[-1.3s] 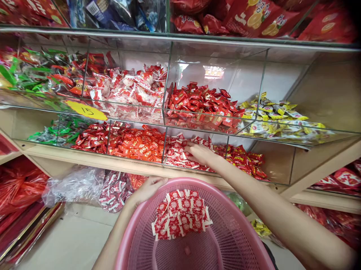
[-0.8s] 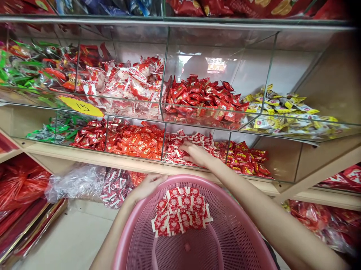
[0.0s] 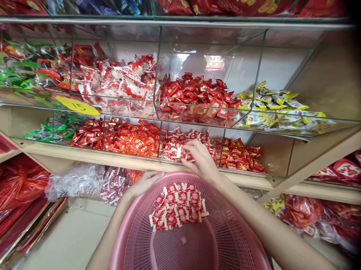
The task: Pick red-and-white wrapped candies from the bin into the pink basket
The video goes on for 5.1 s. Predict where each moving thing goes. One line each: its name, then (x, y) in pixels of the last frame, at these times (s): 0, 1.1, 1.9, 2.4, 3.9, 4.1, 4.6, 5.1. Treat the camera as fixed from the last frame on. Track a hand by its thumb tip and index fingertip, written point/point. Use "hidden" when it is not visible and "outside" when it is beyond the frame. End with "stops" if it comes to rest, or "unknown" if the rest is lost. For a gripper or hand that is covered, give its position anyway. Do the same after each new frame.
red-and-white wrapped candy: (185, 154) (181, 194) (183, 189) stops
right hand: (184, 158)/(182, 150) (185, 199)/(183, 194) (200, 147)/(201, 145) (189, 155)/(190, 154) (189, 162)/(193, 160) (185, 159)/(192, 157) (181, 162)/(186, 150) unknown

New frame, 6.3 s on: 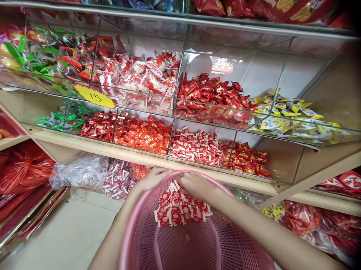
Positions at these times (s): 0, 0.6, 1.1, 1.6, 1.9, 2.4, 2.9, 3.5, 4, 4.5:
red-and-white wrapped candy: (177, 185) (164, 191) (167, 191) (167, 190) (167, 191) (166, 192) stops
right hand: (182, 189)/(180, 184) (167, 200)/(169, 192) (166, 197)/(169, 190) (169, 192)/(173, 191) (167, 193)/(172, 192) (167, 195)/(172, 192) (163, 198)/(170, 193) (164, 195)/(168, 192) (165, 198)/(165, 189) (165, 193)/(165, 188)

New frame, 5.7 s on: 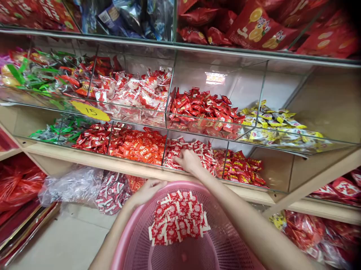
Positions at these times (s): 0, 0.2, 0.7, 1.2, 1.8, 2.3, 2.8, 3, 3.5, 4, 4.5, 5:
right hand: (176, 157)/(182, 160) (174, 161)/(181, 161) (175, 155)/(178, 154) (178, 151)/(175, 148) (182, 156)/(177, 152) (182, 164)/(174, 165) (182, 165)/(176, 159) (180, 167)/(173, 162) (184, 166)/(176, 165) (179, 156)/(178, 152) (173, 158)/(174, 154) (176, 157)/(175, 154)

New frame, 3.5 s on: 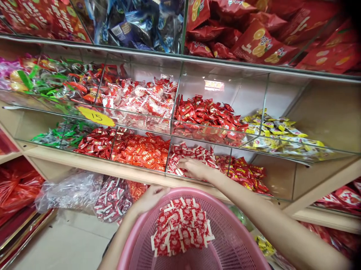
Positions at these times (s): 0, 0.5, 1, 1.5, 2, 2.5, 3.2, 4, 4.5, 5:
red-and-white wrapped candy: hidden hidden (176, 158) (177, 160) (198, 174) (195, 210) (201, 204) (194, 202) (192, 202) (208, 210)
left hand: (171, 189)/(169, 199) (170, 189)/(170, 199) (170, 190)/(172, 197) (171, 190)/(172, 197) (171, 190)/(173, 196) (171, 191)/(173, 196) (172, 190)/(175, 192) (171, 190)/(173, 195) stops
right hand: (187, 173)/(179, 171) (182, 162)/(181, 158) (176, 164)/(177, 160) (179, 162)/(178, 160) (190, 180)/(190, 176) (193, 217)/(192, 214) (199, 213)/(198, 209) (196, 207)/(196, 205) (195, 205)/(196, 202) (208, 217)/(209, 214)

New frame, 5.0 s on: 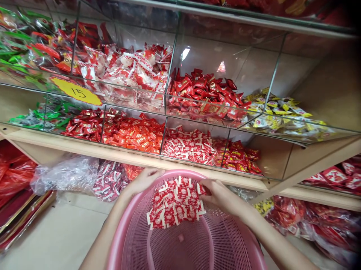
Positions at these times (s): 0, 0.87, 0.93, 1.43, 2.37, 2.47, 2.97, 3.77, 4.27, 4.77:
red-and-white wrapped candy: (201, 189) (180, 187) (178, 187) (173, 200) hidden hidden hidden hidden hidden hidden
right hand: (201, 195)/(202, 192) (182, 197)/(181, 196) (181, 196)/(179, 196) (176, 205)/(176, 206) (173, 196)/(175, 190) (180, 179)/(181, 176) (192, 142)/(199, 140) (193, 141)/(188, 147) (198, 138)/(194, 147) (204, 146)/(191, 143)

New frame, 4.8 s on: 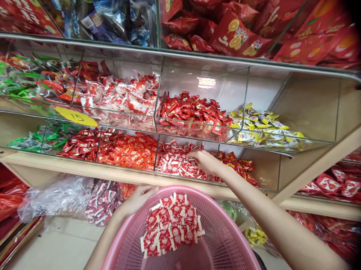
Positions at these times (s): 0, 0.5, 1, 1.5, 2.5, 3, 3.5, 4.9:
red-and-white wrapped candy: hidden hidden hidden (191, 163) (193, 164) (183, 188) outside outside
left hand: (158, 189)/(163, 190) (158, 188)/(163, 190) (158, 189)/(163, 189) (158, 189)/(163, 189) (159, 189)/(162, 195) (159, 190)/(162, 193) (159, 191)/(162, 196) (159, 192)/(161, 198)
right hand: (198, 161)/(185, 158) (187, 166)/(192, 165) (195, 175)/(192, 171) (193, 173)/(194, 167) (196, 173)/(196, 169) (185, 198)/(191, 195) outside (153, 267)/(148, 268)

